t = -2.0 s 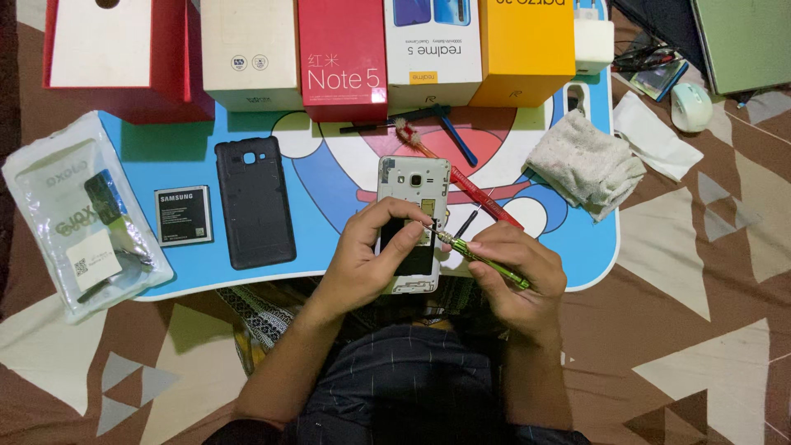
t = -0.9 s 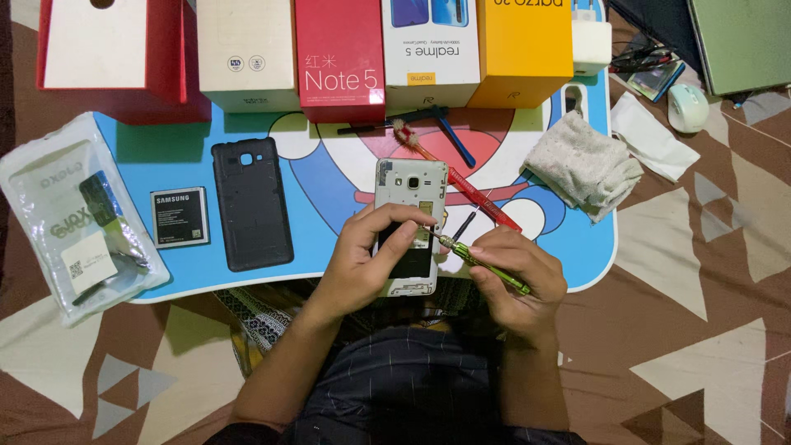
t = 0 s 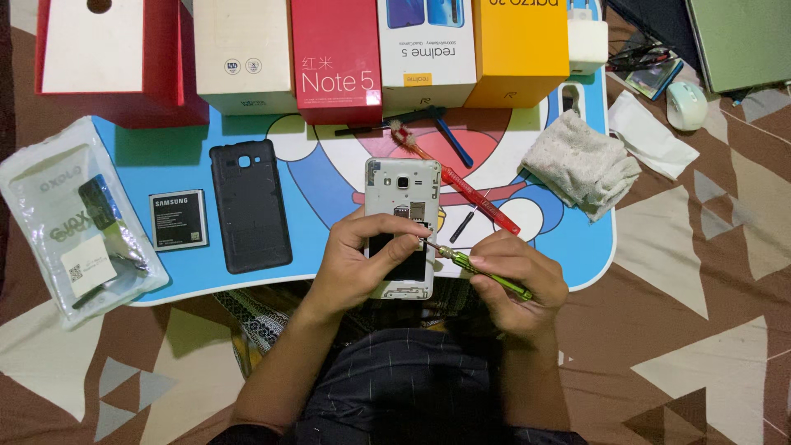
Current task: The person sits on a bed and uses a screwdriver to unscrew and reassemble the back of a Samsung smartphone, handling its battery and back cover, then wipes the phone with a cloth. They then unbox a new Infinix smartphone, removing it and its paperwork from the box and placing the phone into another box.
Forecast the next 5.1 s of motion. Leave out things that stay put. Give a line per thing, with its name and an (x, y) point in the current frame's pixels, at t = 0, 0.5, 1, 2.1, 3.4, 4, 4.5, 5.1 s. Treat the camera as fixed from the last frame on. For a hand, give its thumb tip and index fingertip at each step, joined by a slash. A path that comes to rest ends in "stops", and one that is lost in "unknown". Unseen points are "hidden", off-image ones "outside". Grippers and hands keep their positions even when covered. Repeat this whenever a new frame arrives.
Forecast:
green screwdriver: (484, 272) (484, 273) (485, 274) (479, 289) (477, 300) stops
left hand: (418, 243)/(423, 234) (421, 246)/(426, 232) (420, 244)/(424, 232) (384, 212)/(400, 174) (375, 207)/(392, 167) stops
right hand: (471, 274)/(478, 260) (469, 274)/(477, 260) (470, 275)/(477, 261) (469, 292)/(475, 277) (466, 304)/(472, 292) stops

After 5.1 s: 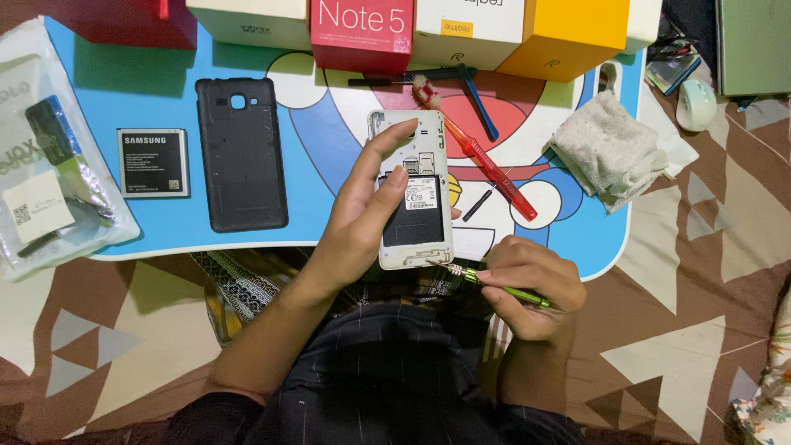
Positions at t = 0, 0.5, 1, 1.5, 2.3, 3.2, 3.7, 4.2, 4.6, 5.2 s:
Samsung smartphone without back cover: (412, 189) (409, 189) (406, 187) (398, 185) (397, 181) (394, 179) stops
green screwdriver: (493, 283) (492, 283) (494, 278) (499, 285) (449, 255) (456, 264) (450, 258) (444, 253) (448, 254) (437, 251)
left hand: (402, 170)/(420, 125) (402, 172)/(414, 124) (403, 175)/(411, 122) (405, 198)/(395, 123) (398, 211)/(385, 112) (396, 212)/(385, 110) (396, 212)/(382, 108) (397, 213)/(384, 107) (397, 212)/(381, 107) (406, 222)/(383, 106)
right hand: (480, 287)/(486, 273) (482, 288)/(487, 271) (482, 282)/(487, 270) (472, 287)/(473, 270) (445, 267)/(476, 266) (437, 283)/(478, 285) (444, 281)/(475, 277) (442, 269)/(479, 273) (445, 274)/(479, 274) (439, 267)/(480, 265)

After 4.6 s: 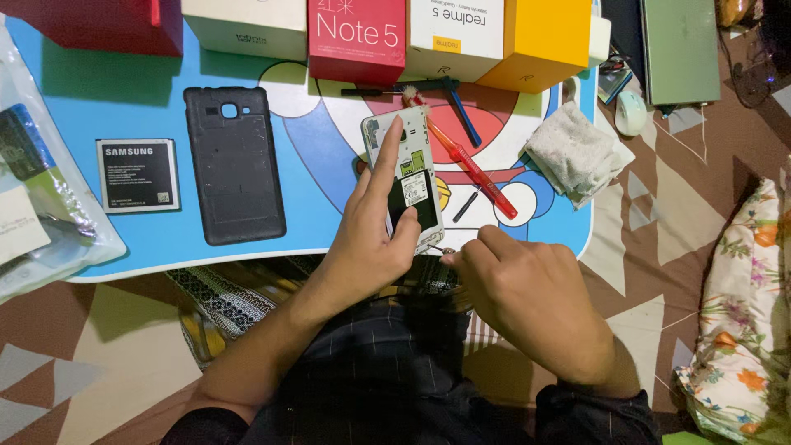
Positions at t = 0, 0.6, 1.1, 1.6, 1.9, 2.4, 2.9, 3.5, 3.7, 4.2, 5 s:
Samsung smartphone without back cover: (405, 182) (407, 178) (409, 178) (409, 176) (409, 176) (407, 178) (403, 183) (255, 254) (216, 278) (336, 313) (351, 328)
green screwdriver: (446, 252) (437, 250) (447, 252) (450, 253) (439, 250) (443, 248) (492, 189) (422, 211) stops
light grey cloth: (572, 152) (572, 152) (572, 152) (572, 152) (572, 152) (572, 152) (572, 152) (572, 152) (572, 152) (420, 318) (454, 346)
left hand: (407, 214)/(395, 117) (414, 223)/(397, 117) (422, 226)/(391, 119) (424, 226)/(392, 118) (423, 225)/(391, 118) (424, 225)/(389, 117) (416, 219)/(341, 110) (264, 285)/(130, 178) (177, 299)/(123, 201) (258, 307)/(314, 244) (304, 337)/(316, 248)
right hand: (452, 269)/(482, 268) (446, 263)/(484, 259) (451, 265)/(482, 268) (454, 273)/(481, 261) (446, 260)/(486, 262) (454, 258)/(493, 264) (501, 203)/(504, 175) (493, 205)/(507, 182) (540, 189)/(577, 149) (446, 327)/(441, 324) (445, 354)/(473, 314)

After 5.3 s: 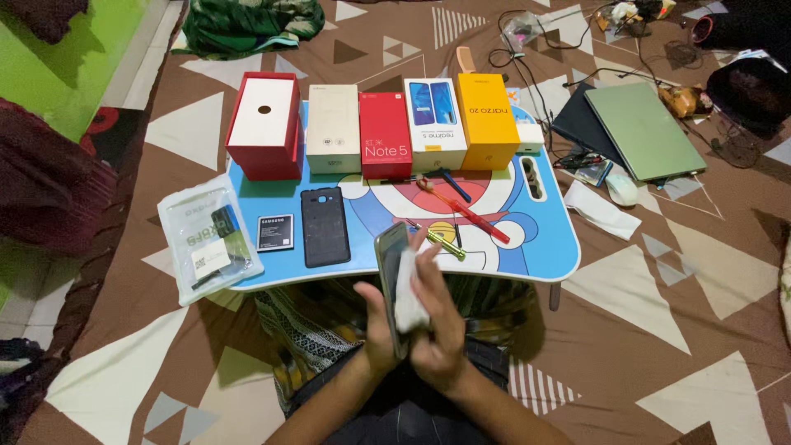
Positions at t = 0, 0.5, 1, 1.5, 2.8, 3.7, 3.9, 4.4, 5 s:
Samsung smartphone without back cover: (394, 287) (385, 257) (338, 264) (353, 281) (410, 289) (410, 298) (410, 299) (405, 297) (399, 299)
light grey cloth: (412, 290) (385, 285) (393, 315) (514, 203) (525, 214) stops
red toothbrush: (465, 213) (465, 213) (465, 213) (465, 213) (438, 332) (442, 317) (456, 303) (441, 302) (426, 295)
left hand: (357, 290)/(418, 237) (356, 275)/(405, 255) (301, 262)/(343, 223) (340, 273)/(366, 245) (380, 273)/(415, 252) (383, 280)/(416, 263) (385, 284)/(417, 267) (376, 282)/(409, 267) (366, 282)/(405, 270)
right hand: (423, 316)/(415, 277) (399, 320)/(381, 278) (415, 325)/(397, 304) (478, 234)/(489, 210) (496, 341)/(468, 315) (471, 328)/(457, 296) (475, 318)/(469, 294) (456, 304)/(457, 301) (446, 297)/(446, 291)

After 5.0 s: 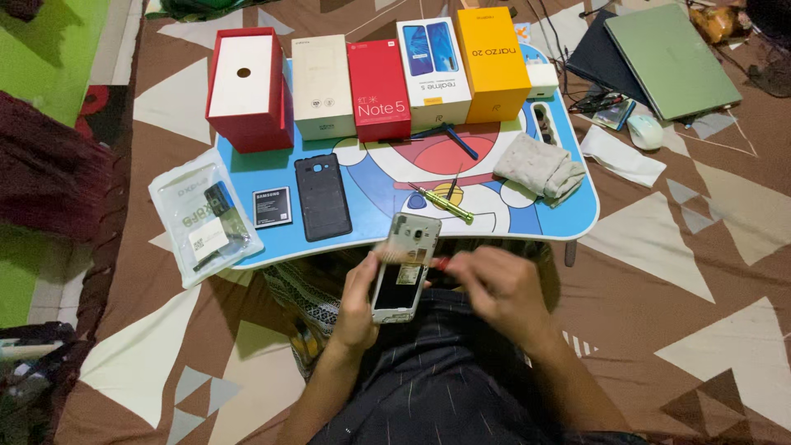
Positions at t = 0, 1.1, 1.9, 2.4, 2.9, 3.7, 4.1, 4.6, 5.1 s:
Samsung smartphone without back cover: (404, 268) (405, 271) (378, 252) (314, 255) (271, 261) (204, 273) (208, 272) (258, 261) (382, 255)
red toothbrush: (434, 262) (444, 274) (416, 310) (453, 211) (372, 193) stops
Samsung battery: (272, 206) (272, 206) (272, 206) (272, 206) (272, 206) (272, 206) (260, 201) (313, 269) (386, 284)
left hand: (368, 254)/(410, 237) (374, 250)/(408, 231) (340, 246)/(375, 216) (275, 263)/(302, 219) (230, 274)/(247, 227) (155, 293)/(180, 237) (157, 282)/(185, 239) (214, 261)/(245, 223) (334, 261)/(372, 223)
right hand: (454, 264)/(454, 258) (463, 277)/(464, 273) (436, 309)/(438, 305) (468, 239)/(468, 222) (385, 218)/(387, 194) (305, 240)/(294, 214) (270, 221)/(246, 179) (322, 294)/(300, 259) (394, 305)/(383, 282)

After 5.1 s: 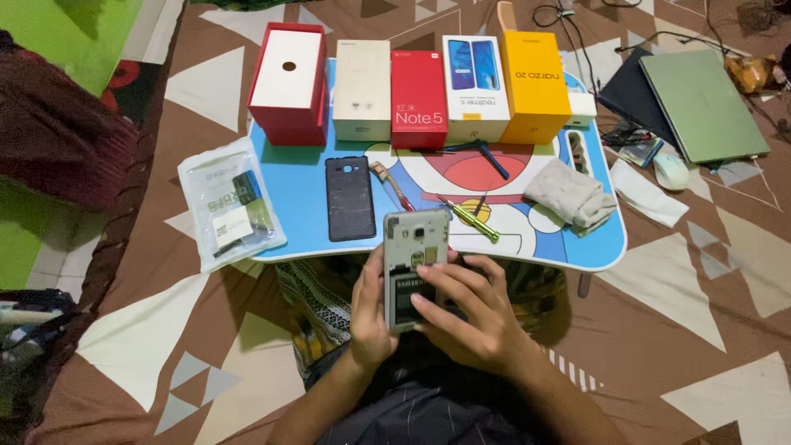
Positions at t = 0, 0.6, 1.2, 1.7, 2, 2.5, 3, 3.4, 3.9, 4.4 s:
Samsung smartphone without back cover: (415, 268) (417, 274) (421, 274) (414, 269) (419, 273) (445, 272) (443, 272) (433, 280) (442, 293) (440, 297)
Samsung battery: (414, 298) (427, 330) (426, 316) (418, 295) (424, 297) (441, 290) (441, 290) (431, 299) (437, 315) (433, 317)
left hand: (367, 269)/(407, 235) (391, 283)/(415, 247) (385, 279)/(418, 243) (408, 289)/(411, 238) (414, 289)/(415, 243) (429, 311)/(424, 251) (430, 307)/(428, 261) (416, 290)/(421, 285) (428, 300)/(428, 298) (421, 299)/(423, 298)
right hand: (421, 321)/(417, 297) (429, 339)/(454, 317) (424, 332)/(418, 301) (404, 333)/(417, 280) (434, 315)/(453, 278) (451, 304)/(452, 292) (451, 302)/(451, 290) (444, 309)/(442, 300) (453, 296)/(439, 289) (446, 300)/(434, 294)

